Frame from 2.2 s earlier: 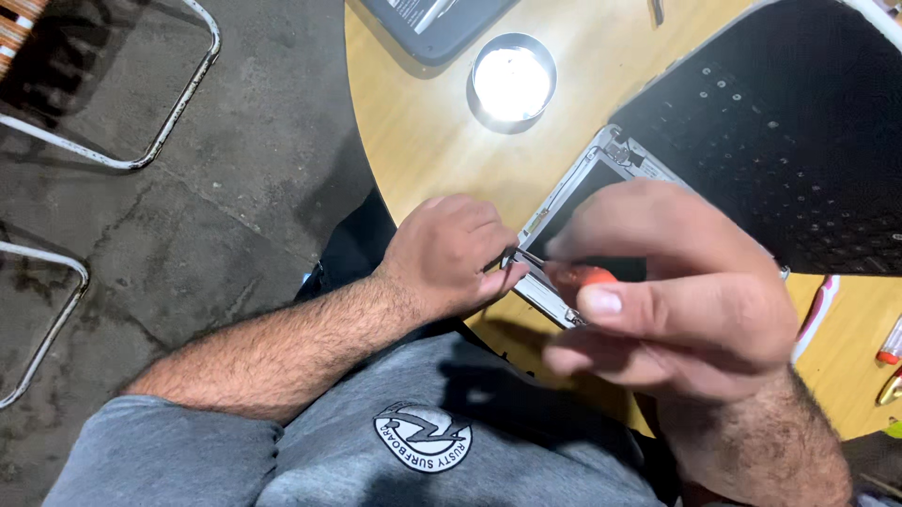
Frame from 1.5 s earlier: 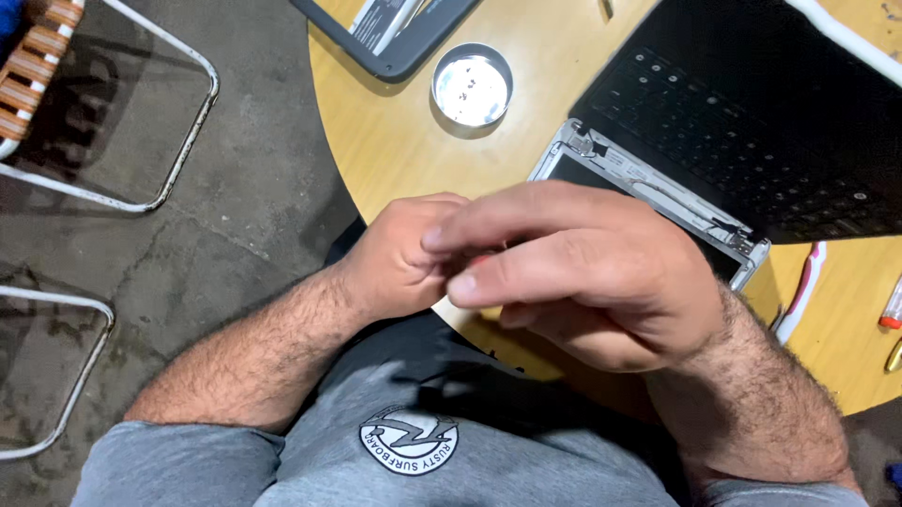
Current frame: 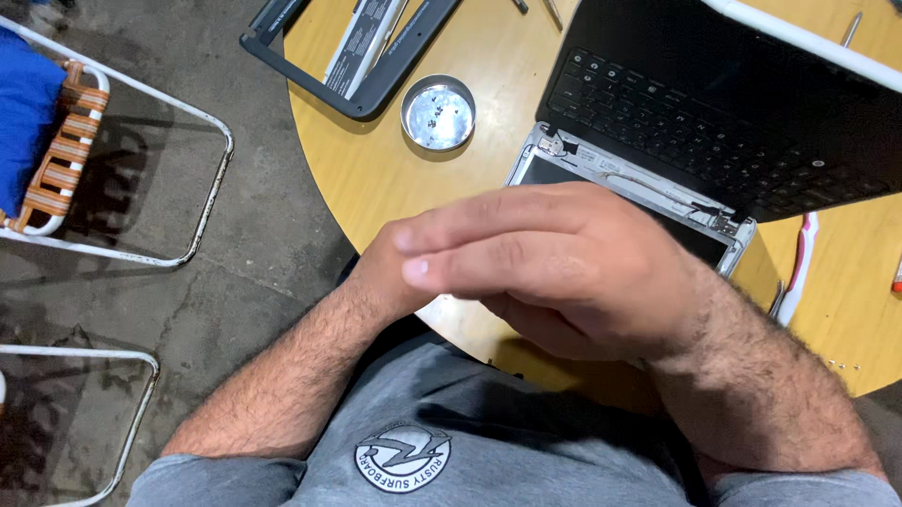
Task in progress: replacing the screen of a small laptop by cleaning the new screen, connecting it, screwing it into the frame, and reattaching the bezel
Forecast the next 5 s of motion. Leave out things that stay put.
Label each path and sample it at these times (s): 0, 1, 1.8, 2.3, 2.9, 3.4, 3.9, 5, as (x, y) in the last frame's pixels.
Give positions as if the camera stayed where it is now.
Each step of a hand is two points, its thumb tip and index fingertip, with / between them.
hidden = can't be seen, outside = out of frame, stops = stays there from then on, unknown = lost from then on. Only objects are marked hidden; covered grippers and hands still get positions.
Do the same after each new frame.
left hand: (463, 253)/(466, 251) (463, 238)/(477, 230) (455, 238)/(466, 230) (460, 239)/(473, 232) (455, 242)/(472, 240) (479, 251)/(480, 242) (454, 249)/(486, 240) (472, 244)/(476, 239)
right hand: (468, 281)/(414, 276) (450, 288)/(471, 267) (443, 265)/(490, 248) (468, 248)/(479, 239) (458, 262)/(498, 234) (472, 253)/(497, 226) (465, 235)/(510, 221) (480, 252)/(483, 234)

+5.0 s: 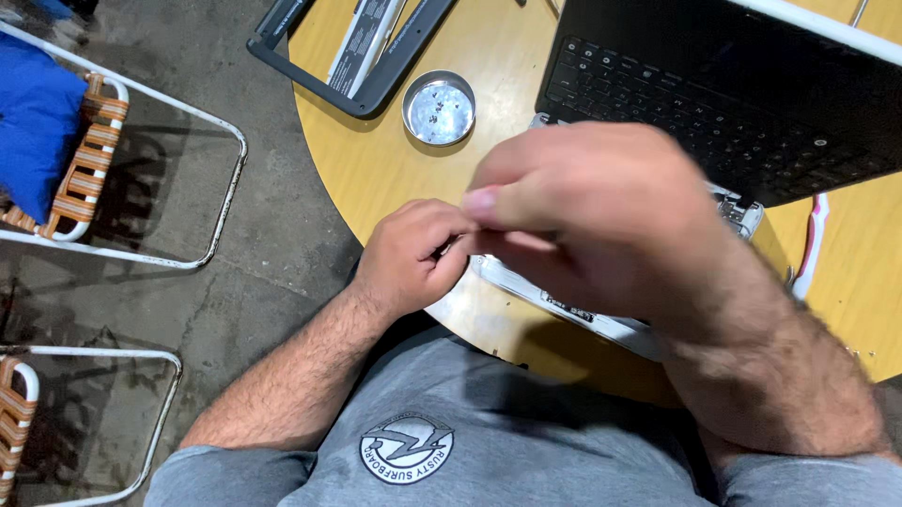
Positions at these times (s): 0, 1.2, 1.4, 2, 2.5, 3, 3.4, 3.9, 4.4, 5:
orange-handled screwdriver: hidden outside outside (770, 335) (757, 332) stops
black screen bezel: (359, 38) (359, 38) (359, 38) (359, 38) (359, 38) (359, 38) (360, 3) (376, 7) outside outside
left hand: (473, 237)/(477, 232) (485, 259)/(487, 245) (485, 262)/(477, 259) (474, 266)/(470, 261) (471, 264)/(468, 260) (450, 234)/(450, 227) (261, 33)/(226, 20) (275, 28)/(280, 35) outside/(241, 1) outside
right hand: (472, 240)/(477, 223) outside (823, 451)/(880, 494) (687, 392)/(698, 379) (674, 381)/(697, 359) (681, 386)/(715, 363) (685, 371)/(713, 349) stops

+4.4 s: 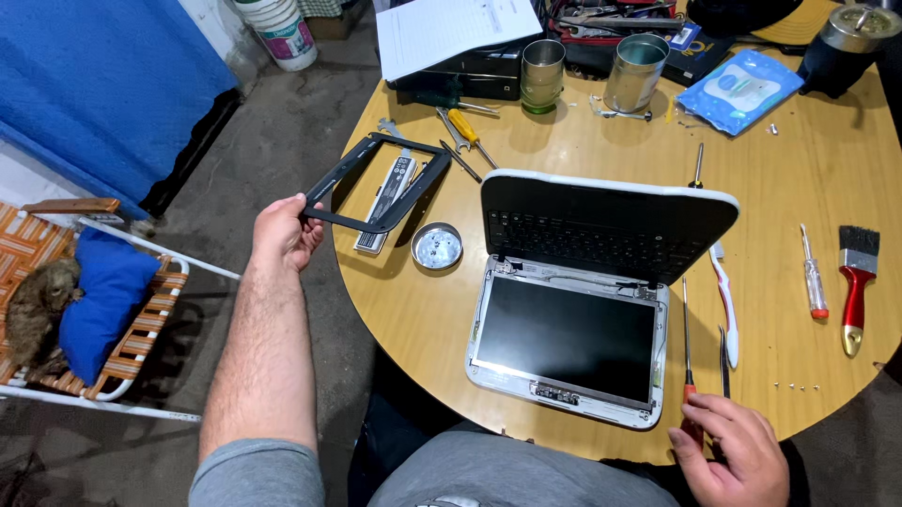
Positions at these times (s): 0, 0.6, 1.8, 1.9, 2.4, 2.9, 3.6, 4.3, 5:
black screen bezel: (376, 182) (378, 164) (349, 181) (346, 190) (389, 267) (420, 301) (463, 366) (568, 373) (571, 374)
flat gray multi-wrench: (393, 132) (406, 122) (394, 117) (397, 118) (487, 157) (674, 139) (840, 176) stops
left hand: (301, 198)/(304, 200) (300, 186)/(302, 187) (259, 198)/(254, 198) (246, 200)/(246, 201) (250, 247)/(254, 241) (295, 263)/(301, 249) (328, 324)/(338, 311) (452, 282)/(465, 281) (481, 313)/(485, 280)
right hand: (670, 430)/(684, 407) (674, 430)/(686, 407) (710, 425)/(716, 405) (697, 434)/(708, 404) (579, 222)/(589, 123) (736, 160)/(713, 153) (856, 183)/(867, 184) (835, 323)/(803, 272) (678, 396)/(689, 339)

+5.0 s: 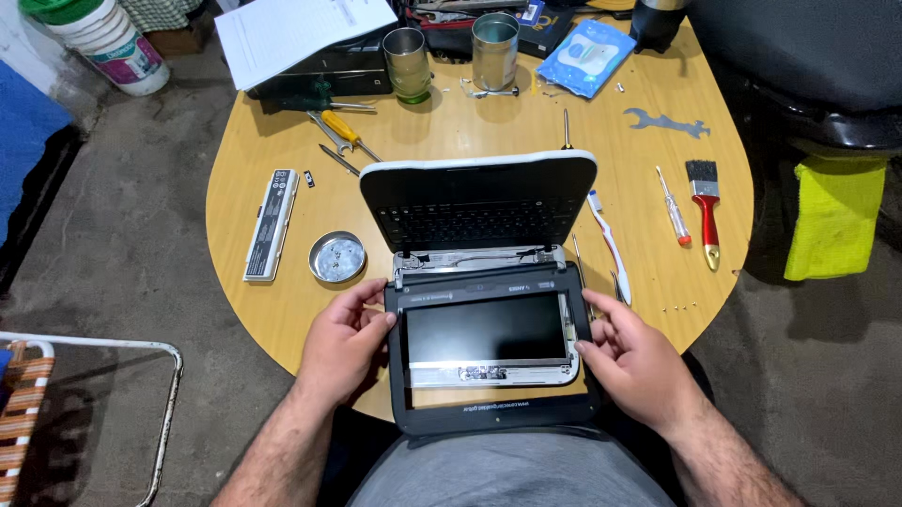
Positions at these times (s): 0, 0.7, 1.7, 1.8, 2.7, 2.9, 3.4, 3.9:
black screen bezel: (490, 352) (463, 341) (473, 359) (479, 344) (482, 308) stops
left hand: (391, 317)/(388, 283) (367, 307)/(360, 271) (377, 317)/(368, 282) (384, 308)/(373, 270) (394, 278)/(379, 241) (394, 283)/(380, 244) (423, 355)/(402, 298) (425, 379)/(406, 355)
right hand: (583, 345)/(583, 292) (576, 366)/(579, 313) (596, 354)/(597, 315) (583, 361)/(578, 312) (566, 346)/(568, 287) (566, 345)/(568, 288) (558, 367)/(557, 341) (552, 376)/(552, 352)

